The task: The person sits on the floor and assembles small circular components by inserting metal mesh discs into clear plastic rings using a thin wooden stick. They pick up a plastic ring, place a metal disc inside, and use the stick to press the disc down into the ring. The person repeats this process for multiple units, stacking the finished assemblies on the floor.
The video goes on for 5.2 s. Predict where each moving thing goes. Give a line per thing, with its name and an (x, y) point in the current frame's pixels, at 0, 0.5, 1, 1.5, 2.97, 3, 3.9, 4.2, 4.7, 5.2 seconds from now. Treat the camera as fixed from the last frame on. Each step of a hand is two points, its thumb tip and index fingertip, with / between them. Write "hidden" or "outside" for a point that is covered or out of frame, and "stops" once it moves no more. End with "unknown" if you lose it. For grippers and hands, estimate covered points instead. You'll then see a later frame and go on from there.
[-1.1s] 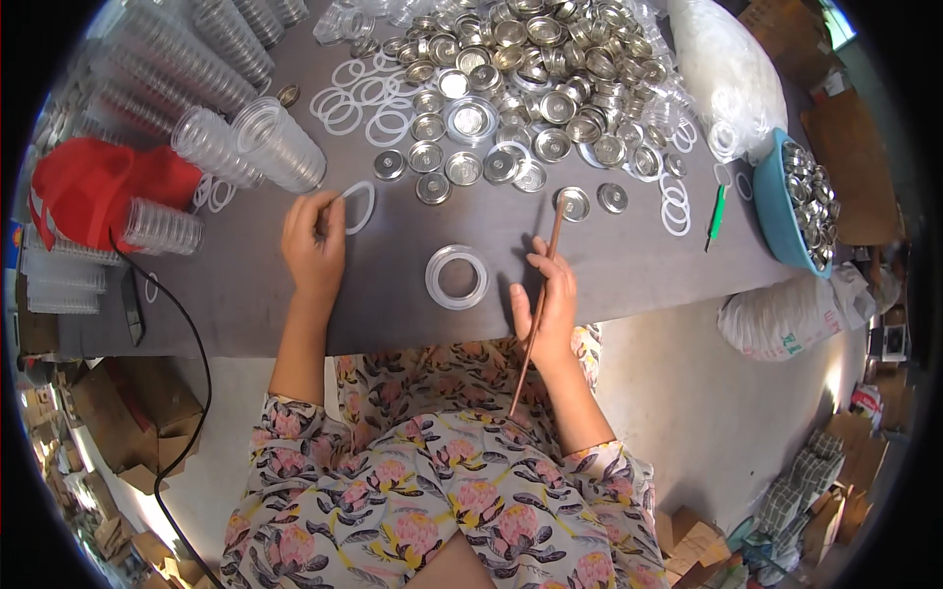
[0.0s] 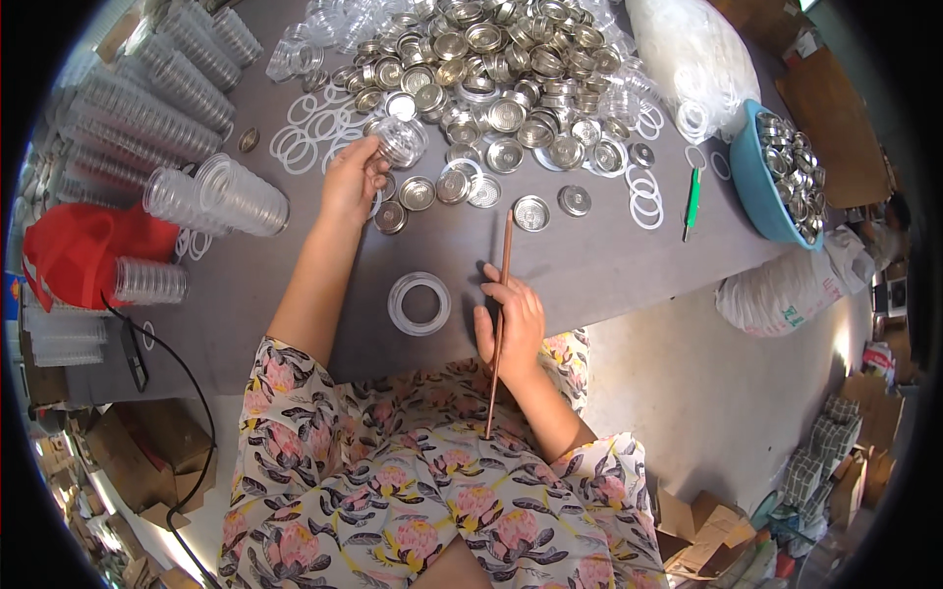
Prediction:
thin wooden stick: (500, 321) (504, 325) (531, 317) (511, 328) (524, 295) (526, 294) (491, 245) (475, 235) (483, 221) (523, 279)
white gasket ring: (374, 191) (355, 201) stops
clear plastic ring: (398, 141) (370, 217) (352, 279) (349, 342) (348, 326) stops
left hand: (373, 140)/(379, 142) (356, 243)/(353, 239) (365, 310)/(357, 290) (361, 374)/(343, 357) (430, 337)/(403, 273) (437, 333)/(414, 271) (442, 330)/(410, 265) (439, 331)/(409, 265) (440, 330)/(409, 263) (387, 341)/(346, 277)
right hand: (480, 307)/(489, 289) (485, 307)/(493, 288) (523, 300)/(508, 276) (514, 275)/(475, 351) (516, 240)/(496, 317) (514, 241)/(495, 318) (438, 231)/(443, 301) (426, 202)/(437, 270) (426, 196)/(437, 266) (502, 228)/(476, 294)

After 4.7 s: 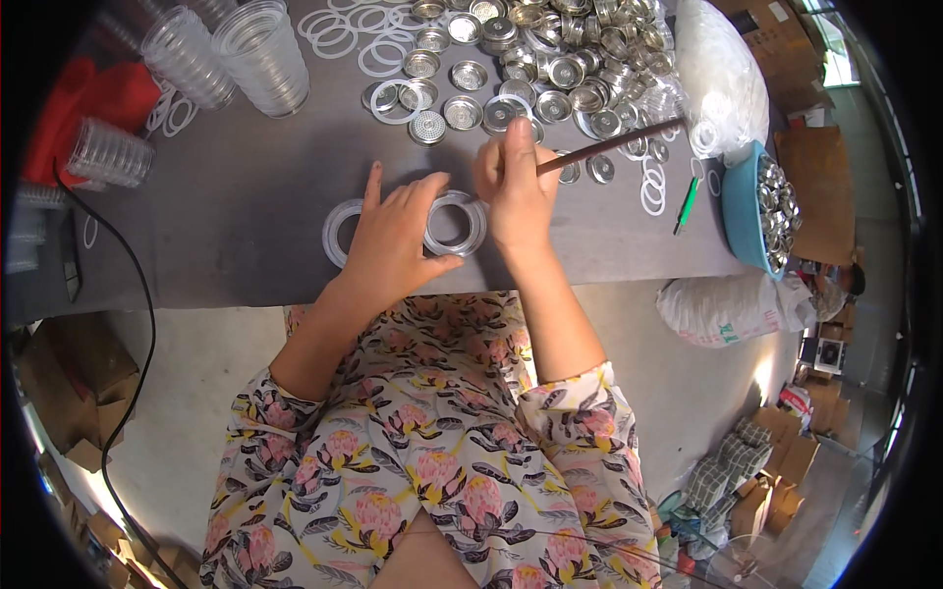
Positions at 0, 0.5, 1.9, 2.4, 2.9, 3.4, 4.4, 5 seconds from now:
thin wooden stick: (575, 156) (596, 220) (623, 192) (662, 277) (615, 224) (260, 54) (364, 130) (257, 120)
clear plastic ring: (354, 233) (354, 233) (453, 230) (393, 194) (249, 8) (266, 12) (235, 129) (272, 101)
clear plastic ring: (454, 225) (451, 221) (458, 231) (394, 201) (250, 16) (268, 20) (236, 135) (271, 110)
stack of clear plastic rings: (264, 60) (264, 60) (264, 60) (264, 60) (264, 60) (272, 58) (239, 142) (272, 136)
left hand: (454, 258)/(445, 178) (394, 258)/(375, 174) (475, 266)/(459, 189) (415, 233)/(392, 164) (274, 38)/outside (316, 95)/(251, 60) (267, 157)/(197, 85) (309, 186)/(272, 133)
right hand: (525, 112)/(504, 184) (592, 168)/(537, 223) (558, 147)/(537, 230) (722, 238)/(653, 284) (606, 167)/(555, 238) (253, 40)/(257, 27) (315, 114)/(331, 86) (240, 173)/(235, 58)

